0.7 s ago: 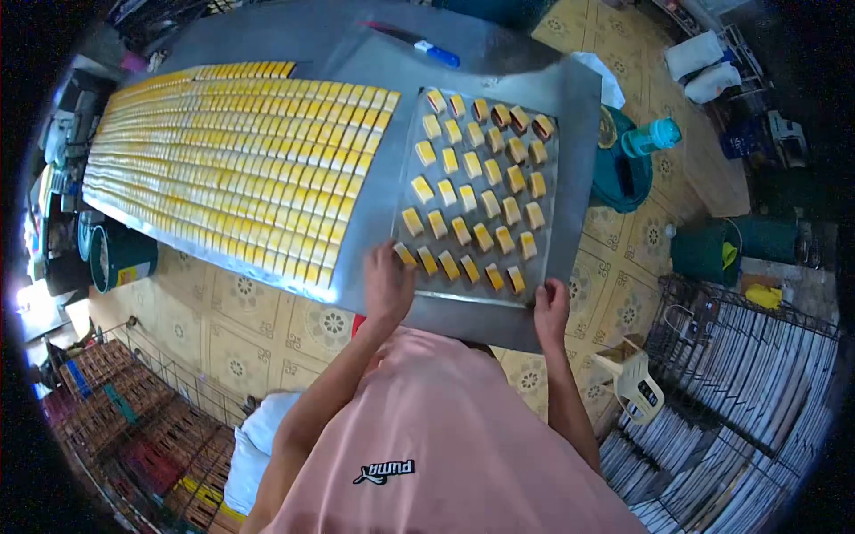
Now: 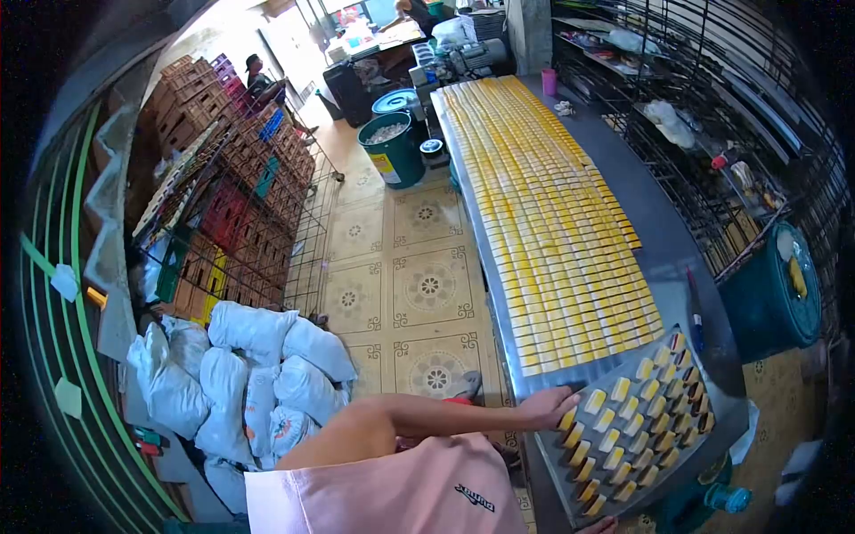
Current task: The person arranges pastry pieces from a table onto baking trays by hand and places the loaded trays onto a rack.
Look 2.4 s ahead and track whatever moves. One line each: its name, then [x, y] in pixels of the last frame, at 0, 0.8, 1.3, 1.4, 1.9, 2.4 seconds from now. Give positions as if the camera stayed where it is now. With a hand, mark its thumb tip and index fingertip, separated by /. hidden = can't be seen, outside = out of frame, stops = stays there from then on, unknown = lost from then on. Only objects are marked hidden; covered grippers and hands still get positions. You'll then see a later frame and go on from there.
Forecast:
metal baking tray of yellow pastries: [633, 427] [363, 218] [264, 180] [251, 176] [209, 211] [198, 216]
left hand: [579, 397]/[567, 404] [304, 271]/[327, 259] [246, 240]/[256, 229] [237, 231]/[244, 221] [217, 238]/[214, 239] [215, 225]/[220, 223]
right hand: [610, 517]/[615, 513] [441, 296]/[467, 302] [386, 238]/[385, 246] [379, 240]/[380, 246] [356, 211]/[360, 214] [336, 227]/[342, 232]

